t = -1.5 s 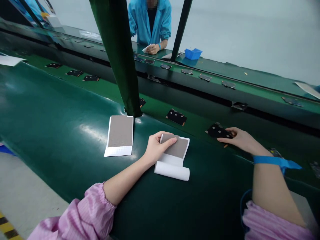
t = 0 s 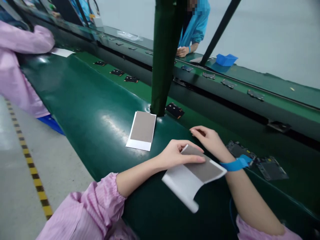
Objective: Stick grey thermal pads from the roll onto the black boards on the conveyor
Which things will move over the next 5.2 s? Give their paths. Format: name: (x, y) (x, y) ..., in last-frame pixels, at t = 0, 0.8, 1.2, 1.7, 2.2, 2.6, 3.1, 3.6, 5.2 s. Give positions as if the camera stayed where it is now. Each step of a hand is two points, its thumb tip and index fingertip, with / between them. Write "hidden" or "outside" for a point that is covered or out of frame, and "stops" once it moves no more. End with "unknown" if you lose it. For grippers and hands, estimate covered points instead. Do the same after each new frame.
grey pad strip with curled white backing: (194, 175) (148, 202) (137, 234) outside outside outside (175, 232) (209, 203) (213, 184)
grey pad sheet with white middle band: (142, 130) (169, 149) (171, 172) (169, 170) (167, 173) (170, 174) (175, 176) stops
black board: (174, 110) (174, 110) (174, 110) (174, 110) (174, 110) (174, 110) (174, 110) (174, 110) outside
left hand: (203, 160)/(198, 154) (157, 177)/(154, 172) (153, 207)/(153, 203) (161, 226)/(162, 218) (162, 227)/(163, 219) (161, 222)/(161, 214) (190, 201)/(183, 195) (229, 175)/(216, 171) (230, 170)/(221, 165)
right hand: (192, 131)/(190, 132) (168, 157)/(169, 146) (176, 176)/(180, 173) (173, 191)/(164, 174) (164, 200)/(160, 166) (172, 185)/(169, 161) (209, 193)/(196, 179) (250, 172)/(243, 175) (294, 159)/(308, 157)

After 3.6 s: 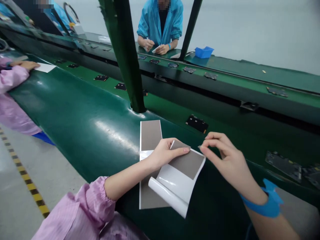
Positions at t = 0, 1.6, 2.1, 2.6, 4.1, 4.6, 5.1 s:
grey pad strip with curled white backing: (178, 176) (187, 162) (187, 161) (178, 147) (159, 209) (158, 206) (166, 194)
grey pad sheet with white middle band: (151, 159) (151, 159) (151, 159) (151, 159) (204, 196) (182, 197) (202, 192)
long grey pad sheet: (281, 204) (281, 204) (281, 204) (281, 204) (242, 228) (198, 201) (220, 197)
black board: (197, 123) (268, 137) outside stops
left hand: (192, 150)/(185, 150) (198, 147)/(194, 145) (197, 146)/(194, 145) (178, 130)/(177, 127) (178, 201)/(179, 199) (177, 199)/(179, 194) (178, 186)/(177, 178)
right hand: (204, 143)/(204, 149) (252, 131)/(263, 127) unknown

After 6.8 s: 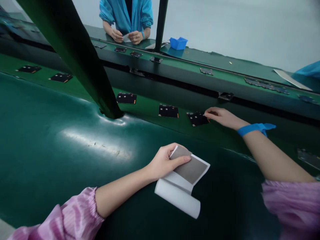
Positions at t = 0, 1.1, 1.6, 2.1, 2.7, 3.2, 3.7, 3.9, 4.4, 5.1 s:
grey pad strip with curled white backing: (183, 179) (181, 173) (183, 174) (183, 174) (181, 174) (181, 173) (180, 166) (180, 168) stops
black board: (169, 111) (169, 111) (169, 111) (169, 111) (169, 111) (169, 111) (169, 111) (169, 111) (202, 121) (249, 135)
left hand: (191, 157)/(187, 155) (186, 153)/(181, 154) (186, 152)/(181, 155) (187, 153)/(184, 154) (187, 152)/(183, 154) (187, 151)/(181, 155) (179, 142)/(176, 146) (181, 144)/(177, 147) (182, 144)/(178, 148) (183, 146)/(174, 147)
right hand: (205, 114)/(205, 117) (188, 146)/(191, 148) (199, 117)/(201, 121) (200, 116)/(201, 119) (191, 138)/(195, 142) (182, 143)/(188, 150) (178, 112)/(183, 116) (180, 108)/(182, 111) (185, 113)/(187, 115) (236, 133)/(250, 134)

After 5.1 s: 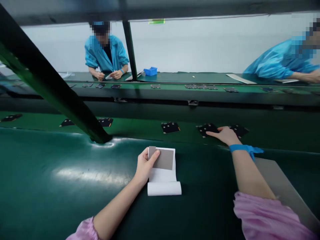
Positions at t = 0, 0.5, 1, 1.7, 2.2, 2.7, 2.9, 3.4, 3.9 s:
grey pad strip with curled white backing: (162, 171) (163, 172) (163, 169) (158, 174) (143, 177) (135, 166) (135, 161) stops
black board: (239, 131) (239, 131) (244, 132) (259, 137) hidden hidden hidden hidden hidden
black board: (207, 130) (216, 138) (216, 138) (216, 138) (216, 138) (216, 138) hidden hidden hidden
black board: (170, 127) (170, 127) (170, 127) (189, 124) (180, 140) stops
left hand: (159, 150)/(156, 154) (159, 152)/(156, 154) (159, 149)/(155, 152) (153, 152)/(152, 155) (140, 153)/(139, 158) (129, 147)/(131, 147) stops
right hand: (207, 131)/(217, 128) (215, 128)/(215, 126) unknown

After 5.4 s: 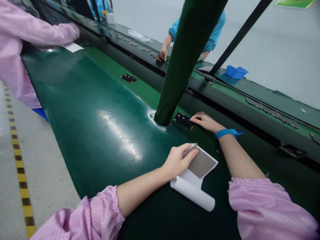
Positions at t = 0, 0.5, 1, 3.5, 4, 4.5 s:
grey pad strip with curled white backing: (196, 175) (196, 174) (198, 177) (192, 160) (198, 165) (197, 163)
left hand: (197, 150)/(199, 152) (198, 150)/(197, 151) (205, 153)/(196, 151) (199, 152)/(195, 144) (198, 153)/(196, 146) (197, 150)/(193, 144)
right hand: (190, 119)/(191, 124) (237, 153)/(242, 149) unknown

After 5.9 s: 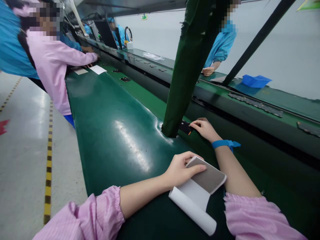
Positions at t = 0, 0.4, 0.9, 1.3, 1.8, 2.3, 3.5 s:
grey pad strip with curled white backing: (199, 191) (198, 191) (198, 188) (196, 179) (185, 163) (183, 159) (176, 160)
black board: (186, 127) (186, 127) (195, 135) (219, 148) hidden hidden hidden
left hand: (207, 169)/(203, 163) (207, 168)/(202, 163) (205, 165)/(199, 160) (199, 157)/(192, 152) (185, 141)/(179, 138) (183, 138)/(175, 131) (181, 139)/(174, 141)
right hand: (190, 124)/(190, 127) (194, 128)/(194, 131) (197, 137)/(204, 135) (216, 133)/(218, 130) (187, 145)/(184, 139) (188, 139)/(188, 134) (190, 140)/(192, 142)

